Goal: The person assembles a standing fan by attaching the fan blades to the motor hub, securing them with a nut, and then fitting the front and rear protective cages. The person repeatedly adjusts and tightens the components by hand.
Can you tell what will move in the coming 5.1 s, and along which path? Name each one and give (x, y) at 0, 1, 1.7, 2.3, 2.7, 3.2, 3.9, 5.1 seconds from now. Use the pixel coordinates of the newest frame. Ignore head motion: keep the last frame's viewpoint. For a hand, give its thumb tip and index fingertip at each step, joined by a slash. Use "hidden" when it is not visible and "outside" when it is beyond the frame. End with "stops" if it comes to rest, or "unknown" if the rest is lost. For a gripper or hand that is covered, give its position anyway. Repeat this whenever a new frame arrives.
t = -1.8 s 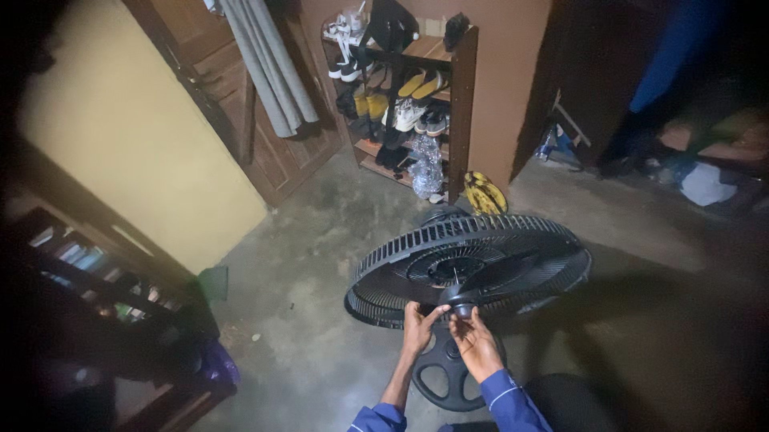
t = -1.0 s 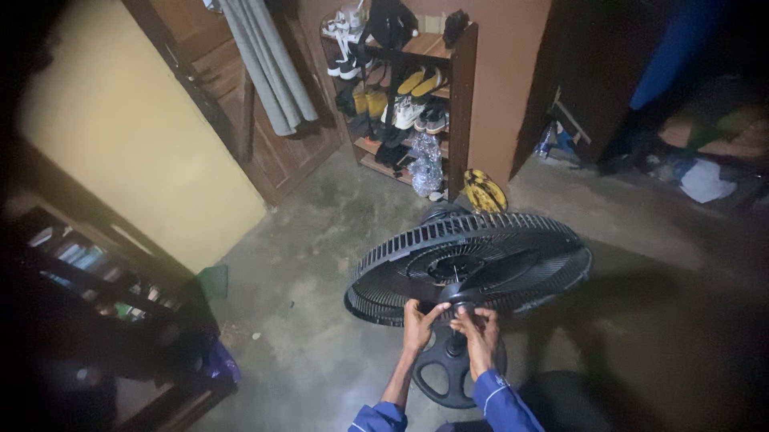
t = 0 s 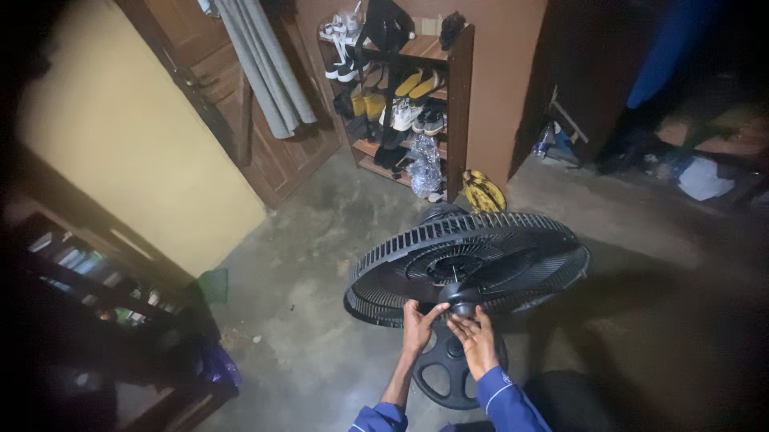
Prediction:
round blade lock nut: (463, 311) (459, 313) (462, 317) (524, 350) (612, 399) (657, 413) (605, 423) hidden
left hand: (446, 306)/(441, 296) (444, 306)/(439, 295) (445, 306)/(440, 294) (503, 347)/(514, 346) (592, 391)/(595, 386) (640, 404)/(639, 401) (591, 409)/(593, 412) (582, 388)/(584, 386)
right hand: (479, 311)/(467, 311) (473, 314)/(457, 315) (474, 316)/(458, 318) (530, 368)/(532, 350) (631, 423)/(630, 398) (677, 426)/(669, 416) outside/(612, 431) (608, 392)/(602, 387)

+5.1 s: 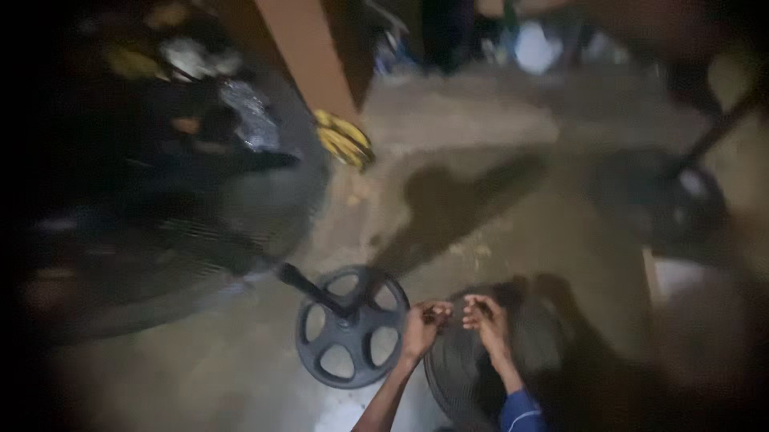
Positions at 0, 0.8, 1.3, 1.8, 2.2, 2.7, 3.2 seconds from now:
black fan blade rotor: (183, 313) (183, 313) (169, 307) (164, 302) (160, 295) (196, 290) (207, 293)
left hand: (446, 314)/(449, 309) (149, 346)/(145, 335) (219, 307)/(188, 292) (203, 312)/(164, 289) (210, 306)/(162, 282) (219, 300)/(190, 280) (217, 304)/(179, 275)
right hand: (474, 305)/(469, 300) (228, 305)/(227, 298) (193, 314)/(188, 271) (204, 302)/(210, 263) (197, 301)/(207, 264) (242, 276)/(238, 252) (232, 259)/(232, 255)

